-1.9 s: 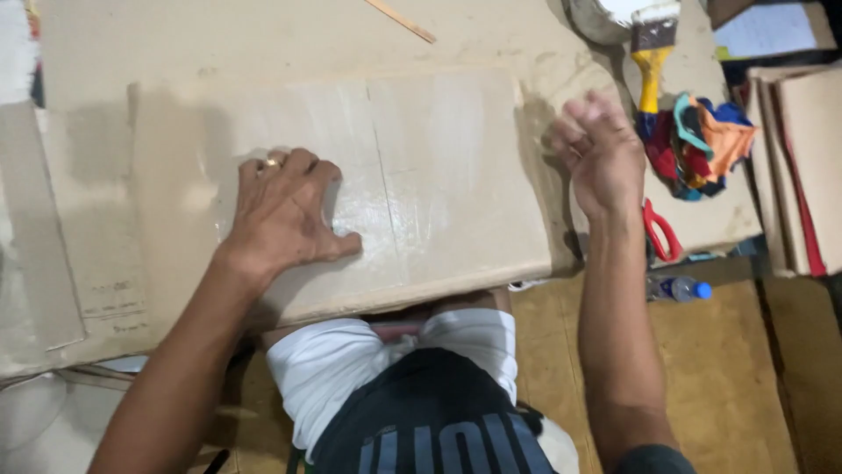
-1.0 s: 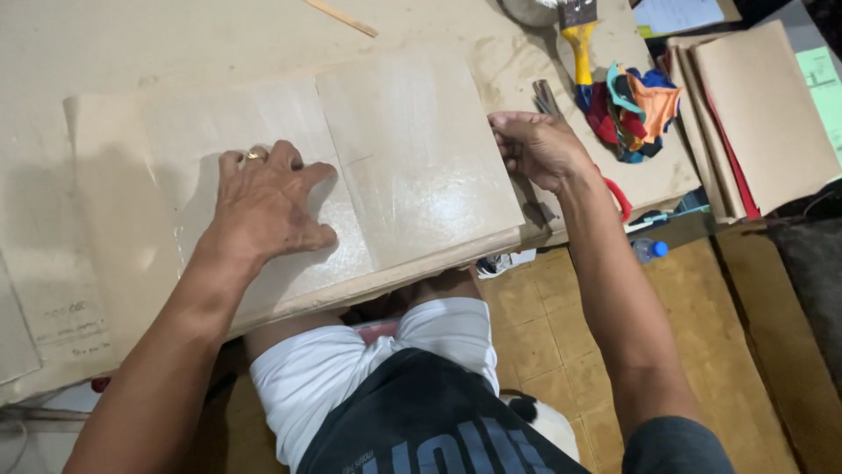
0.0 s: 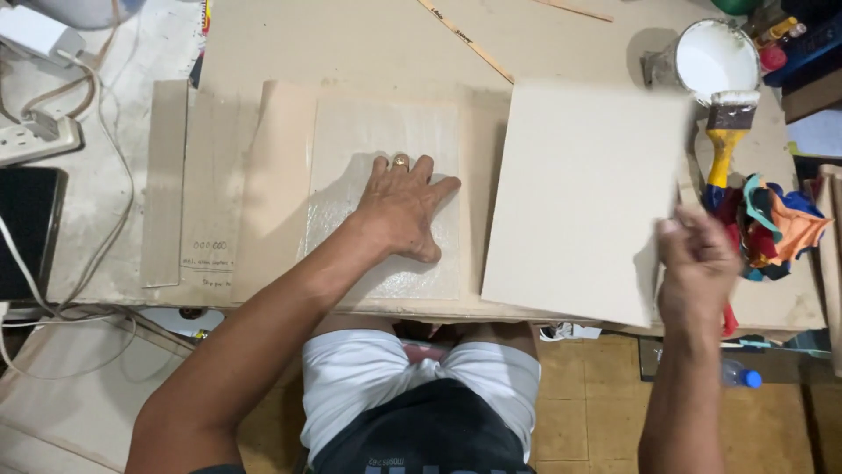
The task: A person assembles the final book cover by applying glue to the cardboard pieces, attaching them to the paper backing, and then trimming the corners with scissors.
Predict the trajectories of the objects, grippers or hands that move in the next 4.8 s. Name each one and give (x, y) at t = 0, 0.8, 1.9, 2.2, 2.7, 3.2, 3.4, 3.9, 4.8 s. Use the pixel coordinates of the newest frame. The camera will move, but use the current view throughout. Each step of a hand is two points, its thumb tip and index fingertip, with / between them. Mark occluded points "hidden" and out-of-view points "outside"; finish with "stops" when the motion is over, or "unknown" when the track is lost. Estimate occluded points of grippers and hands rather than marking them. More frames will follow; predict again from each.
large grey cardboard panel: (585, 200) (531, 204) (529, 203) (523, 203) (532, 205) (549, 206) stops
large grey cardboard panel: (384, 198) (384, 198) (384, 198) (384, 198) (384, 198) (391, 202) (415, 196) (343, 196) (345, 195)
thin wooden spacer stick with writing: (460, 36) (460, 36) (460, 36) (460, 36) (460, 36) (460, 36) (460, 36) (460, 36) (453, 179)
left hand: (424, 257)/(448, 195) (418, 243)/(458, 187) (435, 257)/(461, 184) (428, 249)/(458, 187) (429, 243)/(441, 170) (321, 234)/(299, 191) (330, 209)/(327, 181) (283, 214)/(278, 215) (469, 258)/(467, 219)
right hand: (665, 224)/(676, 208) (604, 206)/(604, 193) (593, 209)/(600, 197) (578, 212)/(591, 204) (511, 215)/(523, 186) (518, 227)/(527, 193) (543, 228)/(550, 191) (546, 158)/(550, 163) (477, 287)/(481, 276)

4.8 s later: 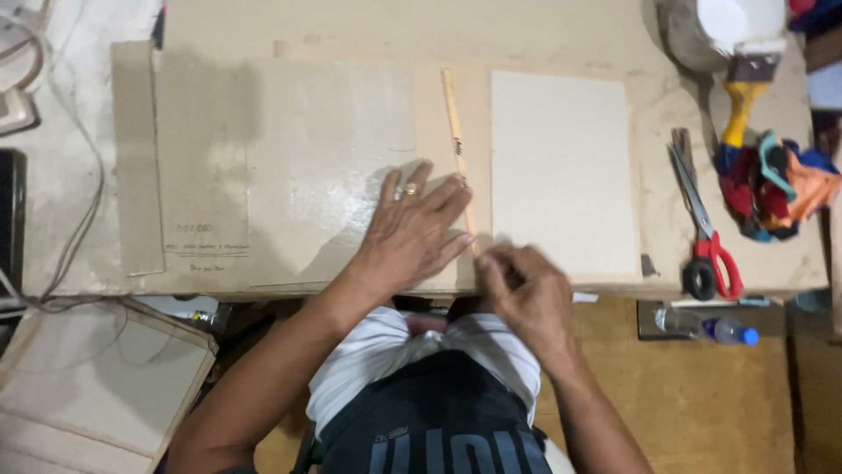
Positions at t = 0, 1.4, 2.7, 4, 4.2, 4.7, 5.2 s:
narrow cardboard spine strip: (137, 158) (137, 158) (443, 170) (476, 181) (475, 181) (476, 169) (476, 170)
thin wooden spacer stick with writing: (459, 155) (483, 183) (499, 182) (494, 183) (493, 183) (492, 171) (491, 172)
left hand: (472, 237)/(468, 195) (461, 198)/(471, 140) (429, 183)/(429, 173) (458, 192)/(468, 186) (456, 192)/(467, 185) (445, 161)/(469, 127) (443, 179)/(473, 156)
right hand: (481, 266)/(484, 254) (485, 217)/(485, 201) (489, 228)/(490, 219) (494, 226)/(494, 217) (493, 225)/(493, 216) (478, 253)/(486, 217) (480, 253)/(482, 218)

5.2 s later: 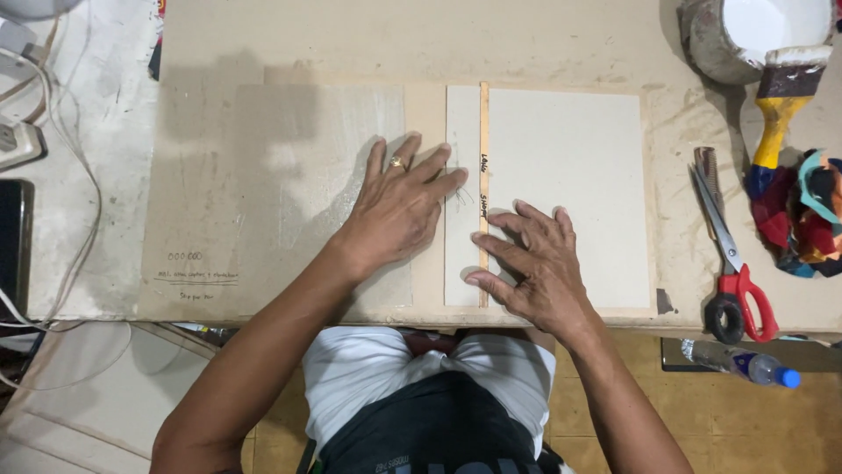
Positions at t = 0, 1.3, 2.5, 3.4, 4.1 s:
thin wooden spacer stick with writing: (484, 194) (484, 194) (489, 191) hidden (417, 216)
left hand: (431, 202)/(463, 178) (487, 127)/(490, 89) (444, 297)/(451, 195) (448, 260)/(434, 171) (425, 282)/(414, 221)
right hand: (471, 280)/(474, 242) (475, 264)/(475, 240) (491, 86)/(481, 86) unknown

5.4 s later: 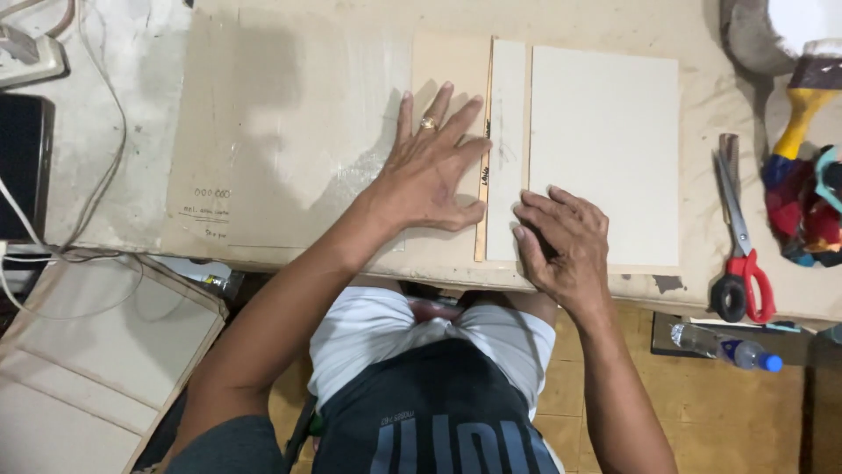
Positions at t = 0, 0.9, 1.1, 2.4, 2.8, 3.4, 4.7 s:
thin wooden spacer stick with writing: (485, 150) (454, 174) (453, 172) (479, 152) (482, 152) (485, 147) (459, 171)
left hand: (477, 215)/(488, 148) (483, 232)/(453, 166) (484, 226)/(453, 166) (479, 238)/(483, 153) (477, 232)/(486, 148) (499, 217)/(503, 119) (93, 125)/(198, 79)
right hand: (519, 225)/(517, 210) (491, 91)/(489, 58) (491, 105)/(489, 76) (565, 207)/(572, 192) stops

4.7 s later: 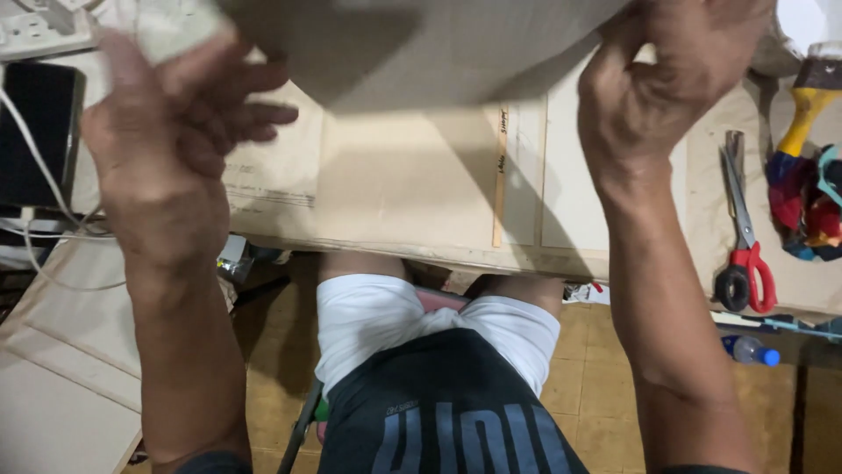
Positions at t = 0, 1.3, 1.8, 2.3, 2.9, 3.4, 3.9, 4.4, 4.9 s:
thin wooden spacer stick with writing: (503, 142) (507, 140) (509, 138) (509, 138) (510, 133) (496, 123) stops
left hand: (170, 76)/(255, 44) (367, 139)/(335, 103) (369, 142)/(336, 102) (367, 144)/(335, 102) (367, 143)/(338, 102) (371, 146)/(338, 105) (374, 146)/(344, 105) (368, 173)/(348, 120) (343, 226)/(346, 113)

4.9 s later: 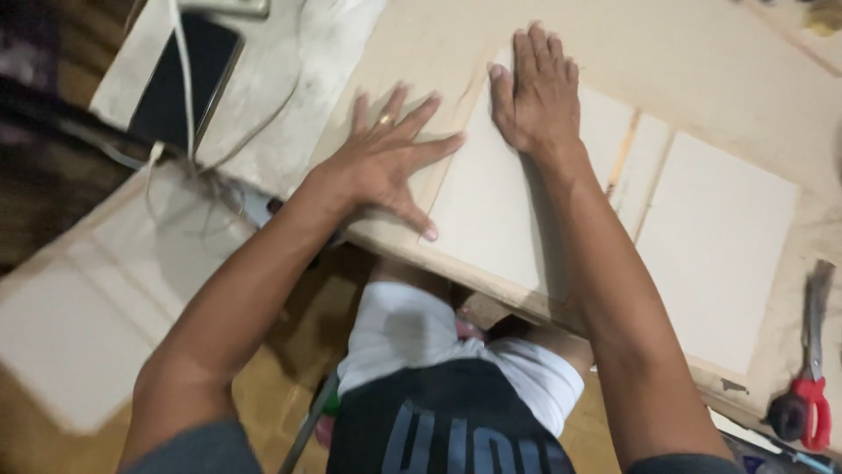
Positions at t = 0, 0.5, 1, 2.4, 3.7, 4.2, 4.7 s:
large grey cardboard panel: (710, 250) (710, 250) (710, 250) (710, 250) (670, 262) (676, 288) (651, 269)
large grey cardboard panel: (524, 178) (524, 178) (524, 178) (524, 178) (471, 182) (475, 196) (469, 195)
narrow cardboard spine strip: (638, 191) (638, 191) (638, 191) (638, 191) (647, 265) (636, 288) (610, 292)
thin wooden spacer stick with writing: (616, 178) (616, 178) (616, 178) (616, 178) (599, 245) (595, 266) (565, 259)
tan paper backing sheet: (625, 217) (625, 217) (625, 217) (625, 217) (563, 224) (571, 242) (554, 227)
red-handled scissors: (809, 375) (809, 375) (809, 375) (809, 375) outside outside outside
left hand: (437, 242)/(465, 136) (434, 241)/(465, 135) (433, 238)/(463, 132) (514, 80)/(498, 24) (431, 298)/(490, 259) (410, 273)/(434, 267) (434, 325)/(441, 302)
right hand: (503, 69)/(525, 35) (526, 93)/(529, 61) (523, 52)/(523, 53) (536, 106)/(552, 68) outside/(841, 360) (826, 369)/outside (652, 384)/(681, 356)

